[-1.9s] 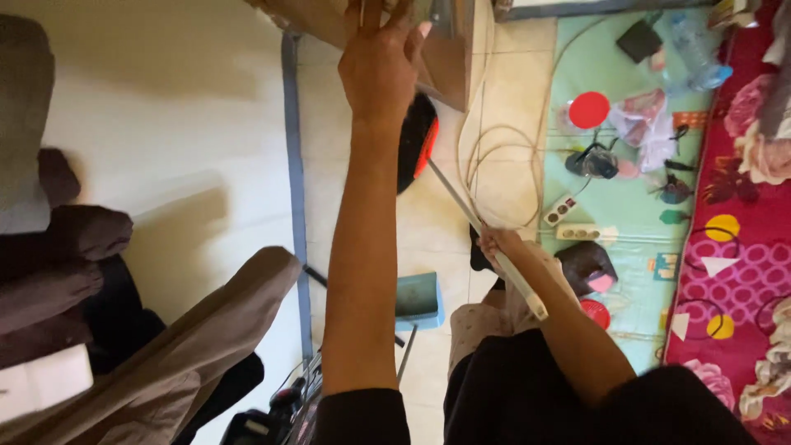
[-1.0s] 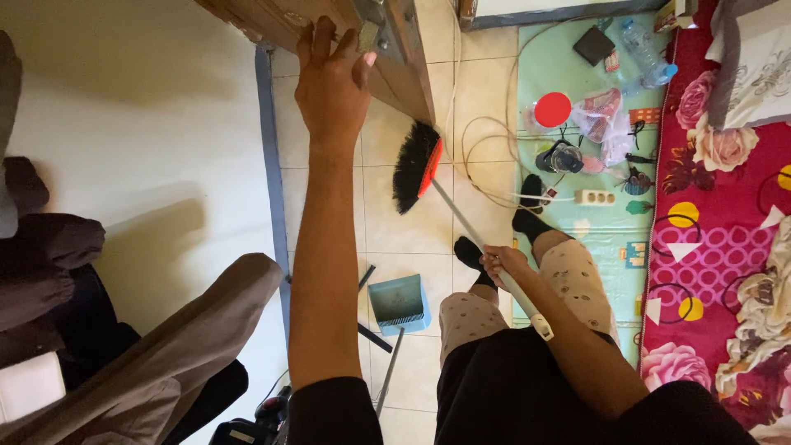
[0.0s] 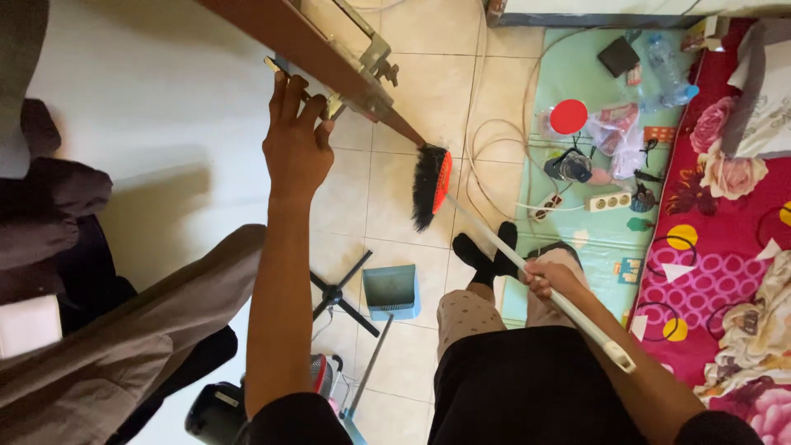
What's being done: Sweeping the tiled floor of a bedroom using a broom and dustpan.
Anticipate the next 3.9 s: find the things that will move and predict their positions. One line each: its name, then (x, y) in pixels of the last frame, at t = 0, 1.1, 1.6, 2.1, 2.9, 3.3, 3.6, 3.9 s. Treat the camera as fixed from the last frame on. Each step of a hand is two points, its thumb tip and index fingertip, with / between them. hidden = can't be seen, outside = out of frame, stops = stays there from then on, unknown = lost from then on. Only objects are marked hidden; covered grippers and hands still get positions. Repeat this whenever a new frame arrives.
broom with red head and black bristles: (484, 231) (503, 194) (480, 177) (426, 162) (391, 172) (433, 178) (400, 127) (409, 212)
brown wooden door: (315, 52) (158, 145) (149, 181) (148, 212) (117, 207) (132, 203) (136, 209) (163, 211)
left hand: (327, 122)/(325, 106) (166, 218)/(93, 248) (97, 252)/(21, 321) (64, 279)/outside (21, 269)/outside (32, 268)/outside (31, 269)/outside (43, 274)/outside
right hand: (527, 265)/(531, 272) (551, 227)/(555, 229) (511, 189)/(519, 192) (472, 176)/(473, 187) (423, 191)/(431, 197) (471, 198)/(478, 199) (428, 159)/(436, 163) (448, 221)/(447, 221)

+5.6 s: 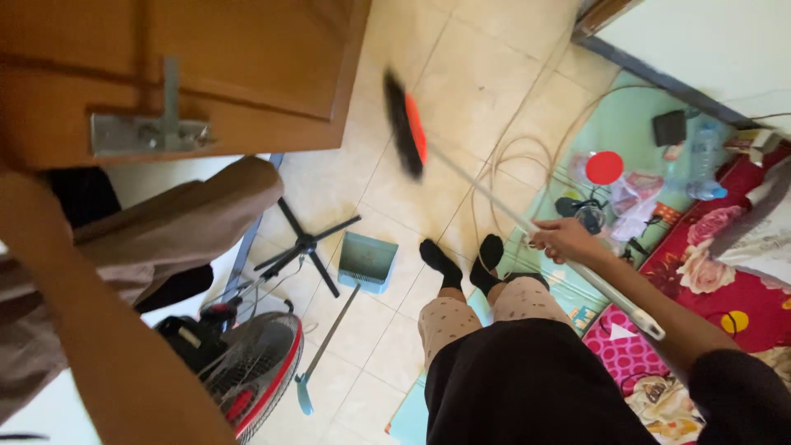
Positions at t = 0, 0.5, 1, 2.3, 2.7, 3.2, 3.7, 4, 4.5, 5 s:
broom with red head and black bristles: (501, 205) (519, 122) (524, 157) (540, 147) hidden hidden hidden (561, 200) (522, 186) (571, 188)
brown wooden door: hidden hidden outside (281, 53) stops
white extension cord: (513, 173) (513, 173) (513, 173) (513, 173) (501, 163) (523, 173) (592, 179) (613, 187) (624, 186) (575, 183)
right hand: (532, 232)/(528, 226) (532, 161)/(537, 144) (547, 227)/(551, 204) (553, 280)/(563, 265) unknown

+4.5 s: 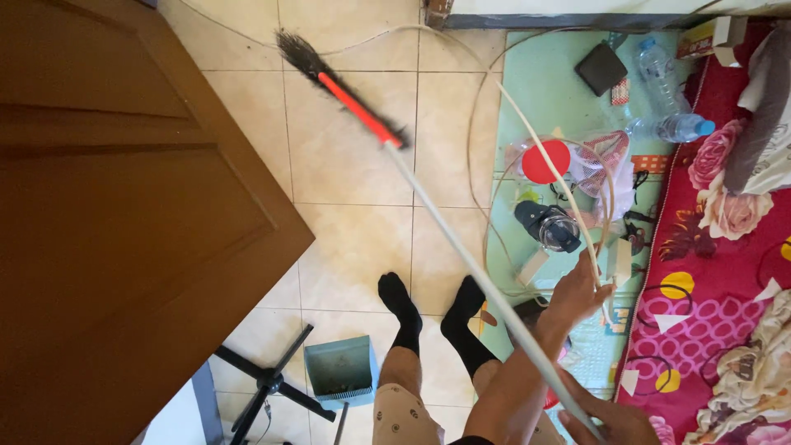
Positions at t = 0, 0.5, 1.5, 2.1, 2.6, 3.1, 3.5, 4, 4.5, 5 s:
broom with red head and black bristles: (455, 241) (520, 204) (519, 162) (503, 176) (491, 173) (448, 182) (467, 171) (475, 160) (400, 153) (390, 159)
brown wooden door: (130, 204) (130, 204) (130, 204) (130, 204) (130, 204) (130, 204) outside outside outside outside
white extension cord: (575, 210) (508, 235) (515, 287) (523, 282) (524, 281) (418, 210) stops
left hand: (614, 291)/(595, 244) (537, 267)/(527, 248) (551, 337)/(551, 335) (555, 333)/(552, 328) (548, 327)/(541, 323) (432, 279)/(423, 264) (273, 264)/(258, 244) (219, 316)/(215, 300) (163, 347)/(164, 333) (112, 359)/(108, 348)
right hand: (569, 416)/(564, 375) (722, 423)/(714, 379) (607, 306)/(611, 262) (586, 313)/(589, 271) (574, 298)/(575, 261) (523, 286)/(521, 248) (565, 319)/(560, 269) (581, 331)/(580, 284) (502, 327)/(506, 272) (470, 317)/(479, 256)

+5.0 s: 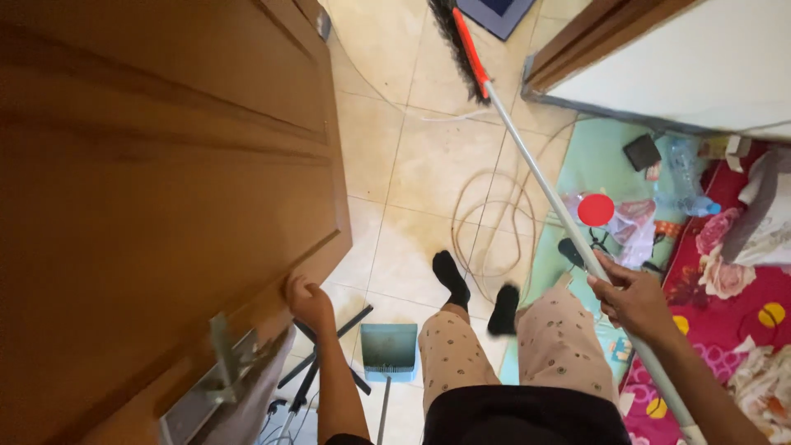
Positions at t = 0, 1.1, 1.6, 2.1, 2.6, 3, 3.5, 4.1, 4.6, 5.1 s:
broom with red head and black bristles: (550, 192) (534, 156) (526, 161) (517, 167) (505, 175) (512, 130) (530, 133) (568, 166) (493, 128) (522, 147)
brown wooden door: (167, 198) (108, 224) stops
white extension cord: (491, 229) (505, 183) (475, 211) (385, 269) (367, 280) (367, 281) (362, 280) (367, 268) (374, 268) (447, 172)
left hand: (308, 284)/(306, 276) (523, 181)/(517, 177) (486, 214)/(484, 216) (390, 267)/(388, 267) (367, 278)/(362, 276) (366, 278)/(364, 275) (363, 280)/(355, 280) (369, 264)/(370, 269) (374, 260)/(374, 263) (372, 252)/(368, 248)
right hand: (589, 284)/(592, 254) (633, 265)/(634, 245) unknown

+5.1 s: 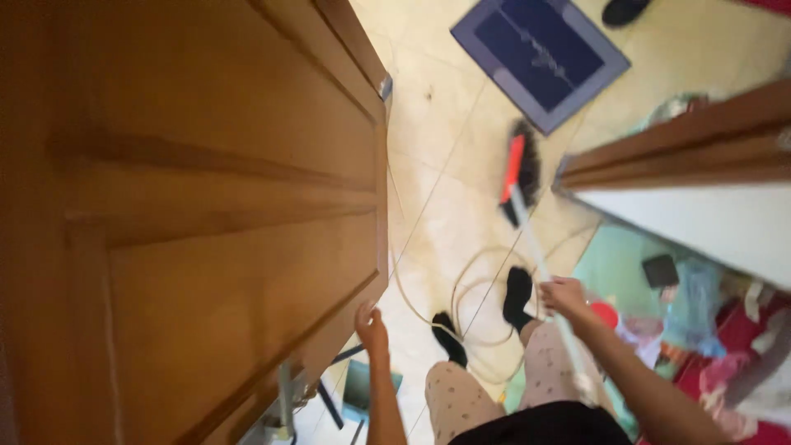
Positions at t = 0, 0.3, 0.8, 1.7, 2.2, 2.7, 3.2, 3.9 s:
broom with red head and black bristles: (534, 247) (503, 161) (537, 197) (527, 142) (525, 118) (514, 65) outside outside
left hand: (378, 305)/(376, 300) (326, 346)/(314, 329) (306, 362)/(271, 350) (263, 350)/(245, 349) (247, 362)/(237, 356) (243, 272)/(173, 272) (240, 230)/(161, 245) (246, 240)/(160, 241)
right hand: (543, 281)/(539, 286) (512, 199)/(509, 204) (544, 224)/(544, 231) (572, 172)/(563, 164) (560, 124)/(558, 126) (534, 68)/(539, 73) outside outside

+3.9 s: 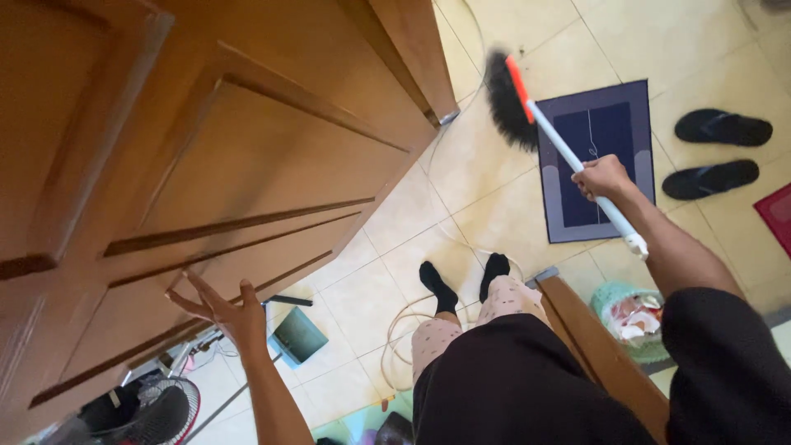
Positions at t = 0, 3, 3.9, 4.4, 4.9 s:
broom with red head and black bristles: (562, 148) (348, 252) (326, 334) (299, 291) (373, 255)
brown wooden door: (198, 185) (198, 185) (198, 185) (168, 222) (130, 231)
light blue long-handled dustpan: (297, 339) (297, 339) (293, 346) (323, 332) (358, 315)
left hand: (245, 281)/(184, 267) (218, 434)/(211, 430) (207, 424)/(205, 424) unknown
right hand: (575, 180)/(577, 177) (339, 222)/(346, 226) (282, 289)/(275, 285) (282, 294)/(278, 283) (368, 257)/(366, 236)

